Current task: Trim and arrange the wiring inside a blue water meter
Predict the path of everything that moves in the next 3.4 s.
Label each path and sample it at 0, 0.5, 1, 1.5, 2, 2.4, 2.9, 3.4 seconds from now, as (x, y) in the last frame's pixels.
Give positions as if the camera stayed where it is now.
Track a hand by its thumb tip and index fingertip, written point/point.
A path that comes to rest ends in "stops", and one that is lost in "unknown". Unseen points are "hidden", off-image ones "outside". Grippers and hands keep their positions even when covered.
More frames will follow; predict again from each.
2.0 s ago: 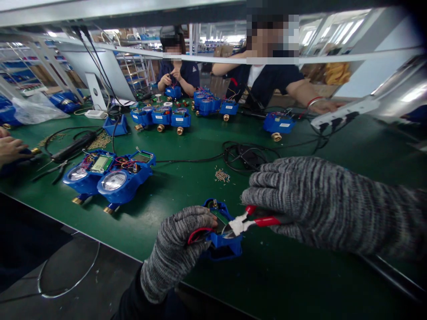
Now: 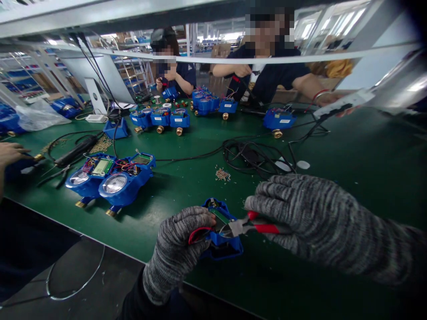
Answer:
red-handled cutting pliers: (258, 225) (256, 224) (256, 224) (256, 224) (257, 225) (258, 228) (283, 224) (235, 261)
right hand: (262, 220)/(246, 207) (262, 217)/(243, 205) (260, 220)/(242, 205) (260, 219)/(246, 208) (259, 220)/(244, 210) (268, 222)/(248, 207) (273, 216)/(267, 202) (234, 250)/(224, 237)

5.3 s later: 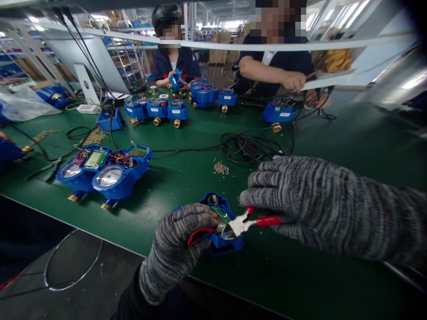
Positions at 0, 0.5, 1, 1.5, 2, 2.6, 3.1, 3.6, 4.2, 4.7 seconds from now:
blue water meter with open housing: (215, 227) (215, 227) (216, 228) (216, 228) (216, 229) (216, 227) (213, 223) (213, 224) (201, 223) (202, 225)
red-handled cutting pliers: (258, 218) (261, 223) (260, 221) (260, 222) (260, 223) (261, 226) (257, 225) (250, 221) (264, 210) (244, 217)
left hand: (212, 236)/(219, 224) (212, 235)/(218, 222) (212, 237)/(218, 223) (212, 239)/(221, 227) (213, 239)/(222, 228) (212, 235)/(218, 222) (211, 229)/(219, 222) (203, 229)/(197, 204) (179, 204)/(173, 194) (180, 232)/(179, 227)
right hand: (265, 211)/(248, 204) (274, 217)/(249, 203) (269, 215)/(246, 204) (267, 216)/(242, 205) (270, 217)/(245, 206) (267, 218)/(245, 206) (243, 228)/(238, 210) (238, 212)/(234, 200) (252, 218)/(253, 203) (249, 221)/(242, 198)

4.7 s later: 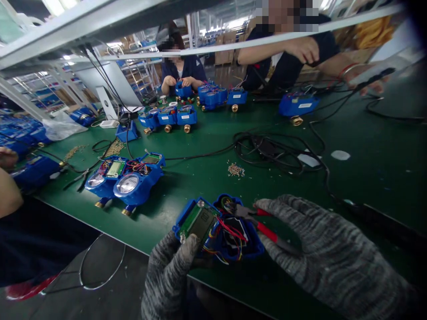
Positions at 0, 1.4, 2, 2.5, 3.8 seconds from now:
red-handled cutting pliers: (264, 224) (264, 228) (263, 230) (265, 232) (266, 233)
left hand: (195, 239)/(194, 234) (204, 243)/(205, 241) (202, 242)/(197, 230) (203, 243)/(198, 233) (204, 240)/(202, 236)
right hand: (271, 229)/(261, 203) (274, 230)/(260, 208) (273, 232)/(259, 211) (277, 236)/(262, 214) (277, 235)/(263, 214)

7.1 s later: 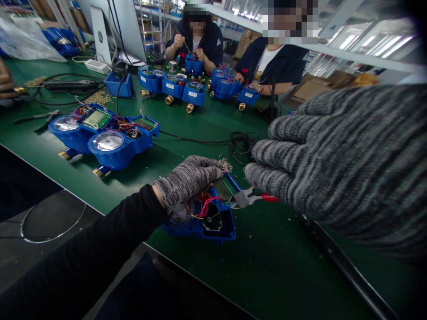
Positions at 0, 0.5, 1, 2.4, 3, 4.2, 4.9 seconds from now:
blue water meter with open housing: (204, 212) (203, 212) (202, 215) (204, 212) (204, 213) (213, 210) (217, 211)
red-handled cutting pliers: hidden hidden (269, 194) (277, 209) (277, 209) (283, 242) (282, 248)
left hand: (229, 174)/(231, 175) (230, 175)/(236, 174) (230, 176)/(235, 171) (227, 175)/(232, 171) (227, 176)/(233, 172) (217, 173)/(222, 163) (219, 175)/(219, 161)

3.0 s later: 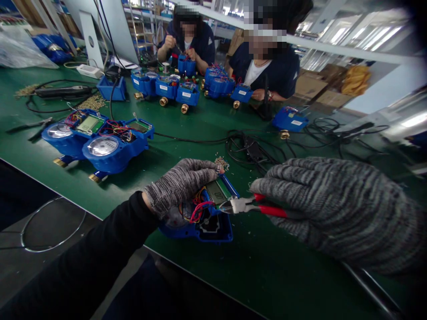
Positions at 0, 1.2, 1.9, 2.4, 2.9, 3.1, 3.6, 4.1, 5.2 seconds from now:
blue water meter with open housing: (199, 212) (207, 209) (212, 209) (211, 207) (197, 209) (187, 225) (193, 226) (189, 221) (192, 243)
left hand: (220, 175)/(226, 171) (210, 172)/(215, 162) (212, 174)/(212, 160) (202, 196)/(196, 167) (189, 199)/(177, 172) (177, 223)/(159, 195) (178, 216)/(174, 189) (175, 217)/(175, 189) (173, 207)/(164, 179)
right hand: (271, 206)/(255, 188) (271, 236)/(277, 229) unknown

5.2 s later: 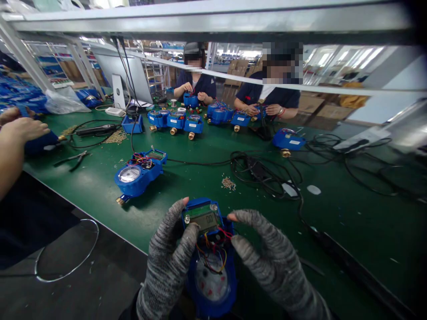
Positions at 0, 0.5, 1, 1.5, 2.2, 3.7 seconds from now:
blue water meter with open housing: (209, 255) (207, 259) (210, 258) (210, 260) (216, 262) (212, 261)
left hand: (193, 225)/(184, 202) (207, 232)/(207, 217) (209, 233)/(208, 216) (213, 234)/(213, 220) (219, 231)/(217, 216) (215, 225)/(213, 213)
right hand: (236, 233)/(236, 216) (228, 239)/(224, 237) (235, 236)/(229, 234) (236, 237)/(234, 230) (242, 238)/(232, 231) (239, 238)/(233, 230)

